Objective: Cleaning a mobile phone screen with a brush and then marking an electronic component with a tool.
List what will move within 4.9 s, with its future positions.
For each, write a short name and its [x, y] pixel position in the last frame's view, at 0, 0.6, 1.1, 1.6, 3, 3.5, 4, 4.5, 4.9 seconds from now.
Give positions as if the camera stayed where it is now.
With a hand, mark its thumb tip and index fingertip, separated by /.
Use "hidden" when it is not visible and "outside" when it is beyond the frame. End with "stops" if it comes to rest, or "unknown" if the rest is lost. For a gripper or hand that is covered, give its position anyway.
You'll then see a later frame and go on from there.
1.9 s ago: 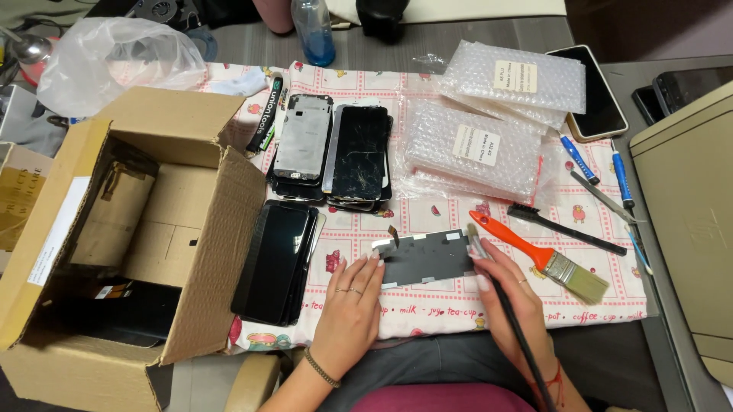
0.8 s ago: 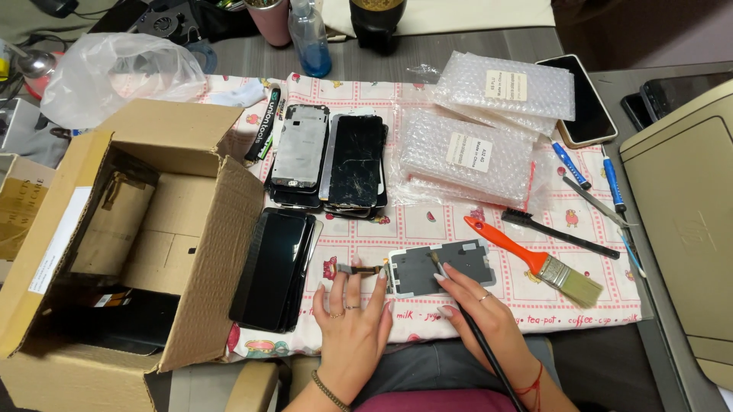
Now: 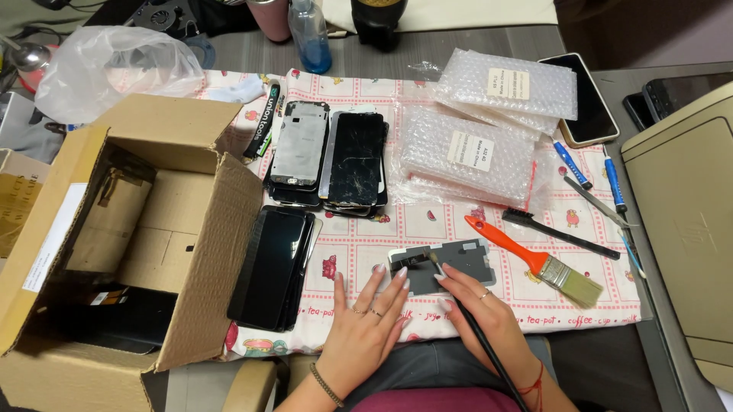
gray-backed phone screen with flex cable: [441, 267] [441, 266] [437, 266] [440, 260] [442, 263] [441, 264] [424, 269] [433, 260] [437, 262]
long thin black paintbrush: [478, 333] [478, 332] [491, 314] [480, 269] [375, 239] [381, 244] [437, 230] [447, 239] [439, 254]
left hand: [406, 320]/[410, 286] [398, 314]/[390, 281] [400, 313]/[404, 287] [401, 314]/[406, 291] [395, 317]/[398, 298] [394, 322]/[402, 294] [398, 322]/[405, 291] [396, 316]/[378, 273] [398, 319]/[380, 273]
right hand: [447, 304]/[438, 280] [447, 303]/[437, 279] [452, 287]/[445, 274] [395, 265]/[402, 285] [330, 253]/[352, 269] [321, 250]/[348, 268] [386, 233]/[407, 257] [396, 268]/[402, 292] [391, 281]/[414, 297]

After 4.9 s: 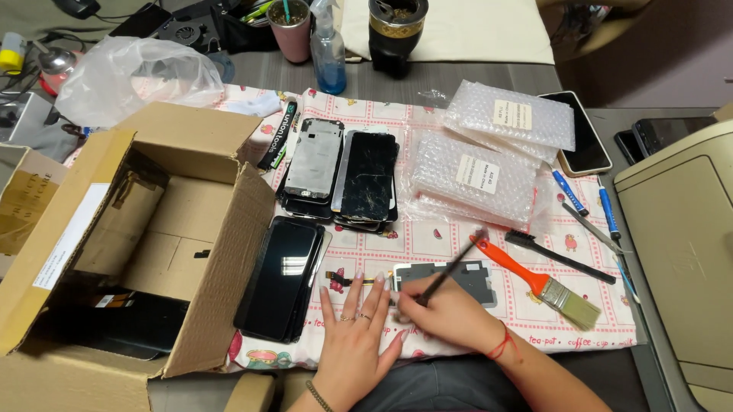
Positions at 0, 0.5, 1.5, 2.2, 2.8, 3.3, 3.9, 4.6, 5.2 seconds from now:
gray-backed phone screen with flex cable: [444, 280] [436, 291] [429, 289] [436, 287] [440, 286] [443, 285] [440, 285] [437, 285] [434, 281]
long thin black paintbrush: [447, 272] [475, 257] [494, 251] [518, 269] [543, 309] [587, 315] [567, 366] [560, 338] [534, 306]
left hand: [405, 336]/[389, 289] [407, 334]/[390, 288] [407, 332]/[389, 288] [406, 334]/[395, 289] [411, 341]/[397, 293] [412, 341]/[399, 300] [417, 354]/[412, 323] [416, 352]/[410, 324] [421, 345]/[412, 323]
right hand: [399, 298]/[422, 315] [408, 256]/[419, 282] [416, 265]/[416, 291] [440, 250]/[436, 273] [465, 264]/[462, 286] [506, 286]/[496, 304] [499, 299]/[493, 316] [496, 272]/[488, 285] [480, 250]/[476, 261]

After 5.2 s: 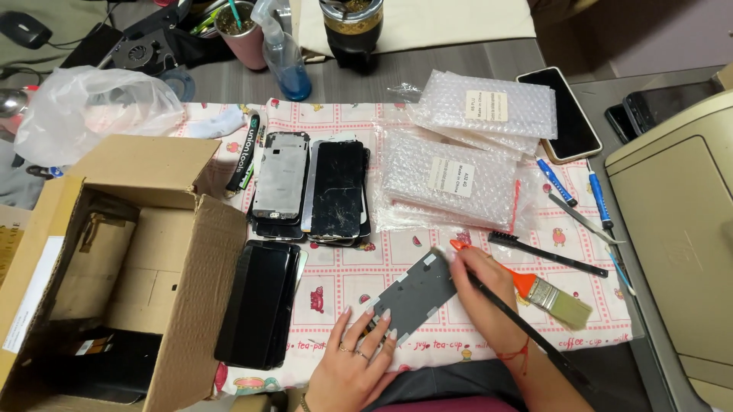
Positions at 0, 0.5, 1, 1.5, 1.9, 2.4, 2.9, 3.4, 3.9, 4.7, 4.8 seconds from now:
long thin black paintbrush: [515, 318] [514, 332] [557, 347] [555, 347] [551, 330] [543, 344] [544, 349] [518, 325] [506, 330] [574, 228] [574, 228]
left hand: [403, 364]/[392, 341] [401, 366]/[391, 338] [387, 337]/[367, 299] [398, 336]/[372, 275] [402, 341]/[381, 291] [399, 337]/[384, 289] [395, 335]/[384, 292] [394, 333]/[384, 290] [386, 336]/[386, 303] stops
right hand: [458, 261]/[455, 272] [440, 271]/[445, 285] [507, 297]/[494, 306] [487, 294]/[473, 292] [481, 279]/[476, 276] [490, 278]/[478, 286] [476, 280]/[486, 305] [441, 261]/[437, 275] [413, 281]/[422, 300] [557, 269]/[553, 237] [555, 270]/[539, 245]

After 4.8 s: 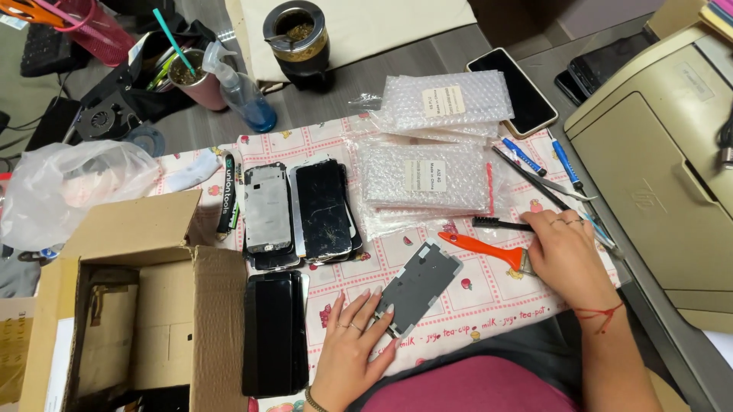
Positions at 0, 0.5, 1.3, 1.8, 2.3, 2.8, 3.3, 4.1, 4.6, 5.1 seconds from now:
gray-backed phone screen with flex cable: [419, 285] [417, 288] [398, 279] [402, 281] [405, 285] [403, 281] [407, 286] [407, 292] [408, 291] [399, 290]
black toothbrush-style brush: [525, 227] [482, 256] [359, 305] [365, 324] [380, 334] [351, 311] [375, 331] [383, 330] [430, 260] [381, 246]
left hand: [398, 340]/[394, 314] [396, 337]/[385, 323] [379, 325]/[352, 286] [381, 327]/[337, 285] [381, 327]/[335, 284] [382, 326]/[335, 283] [382, 331]/[359, 290] [391, 335]/[370, 290] [392, 336]/[377, 301] [391, 336]/[376, 304]
right hand: [542, 241]/[523, 220] [509, 268]/[504, 249] [401, 319]/[377, 291] [414, 340]/[387, 315] [430, 353]/[405, 323] [392, 323]/[372, 299] [421, 353]/[397, 325] [429, 351]/[406, 325] [467, 276]/[455, 250] [417, 260]/[405, 235]

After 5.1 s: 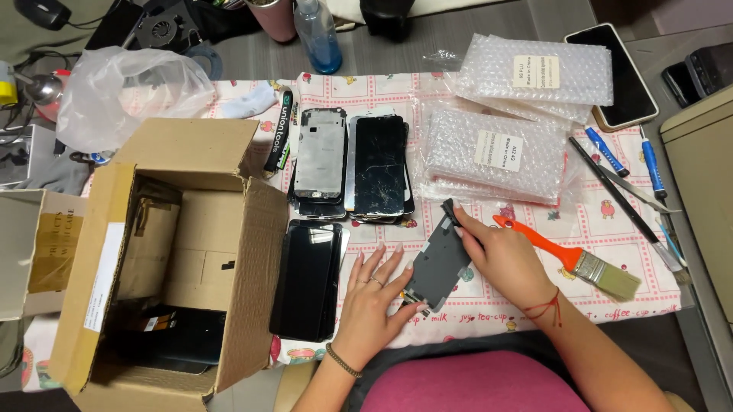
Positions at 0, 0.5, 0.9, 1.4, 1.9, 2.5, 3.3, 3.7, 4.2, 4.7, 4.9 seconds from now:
black toothbrush-style brush: [451, 211] [456, 222] [424, 262] [429, 235] [470, 213] [439, 239] [472, 207] [469, 205] [467, 203] [423, 266] [406, 291]
left hand: [424, 306]/[414, 271] [423, 307]/[415, 272] [426, 306]/[406, 256] [424, 307]/[413, 271] [421, 308]/[416, 273] [424, 306]/[402, 254] [423, 308]/[404, 258] [409, 300]/[405, 257] [424, 308]/[405, 259] [417, 302]/[407, 259] [425, 307]/[407, 258]
right hand: [464, 236]/[455, 209] [470, 250]/[461, 220] [445, 294]/[427, 264] [445, 263]/[432, 234] [487, 240]/[472, 214] [467, 268]/[443, 239] [495, 232]/[477, 204] [440, 315]/[404, 299] [485, 222]/[471, 196] [436, 312]/[402, 290] [435, 312]/[409, 286]

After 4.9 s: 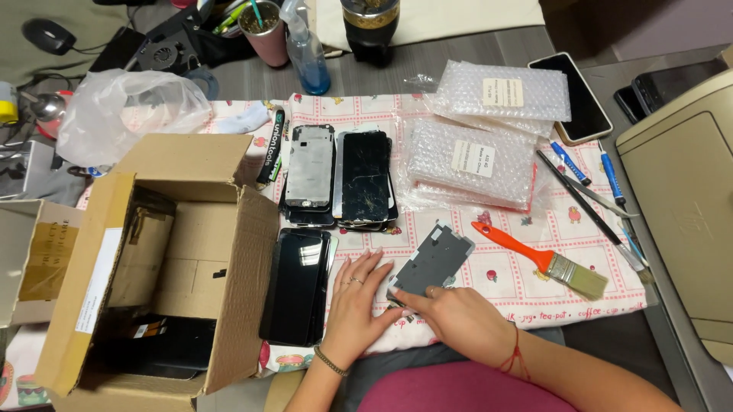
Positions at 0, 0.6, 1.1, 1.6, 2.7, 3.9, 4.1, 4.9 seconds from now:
black toothbrush-style brush: [392, 296] [395, 293] [458, 233] [440, 258] [418, 309] [415, 303] [415, 302] [395, 255]
left hand: [409, 310]/[393, 264] [411, 311]/[392, 263] [412, 311]/[394, 266] [412, 311]/[394, 265] [409, 310]/[399, 274] [410, 311]/[391, 261] [409, 312]/[389, 260] [407, 312]/[376, 252]
right hand: [420, 317]/[395, 292] [427, 316]/[397, 290] [479, 253]/[460, 229] [463, 276]/[439, 254] [448, 331]/[424, 309] [420, 312]/[392, 285] [464, 323]/[422, 300] [430, 283]/[399, 250]

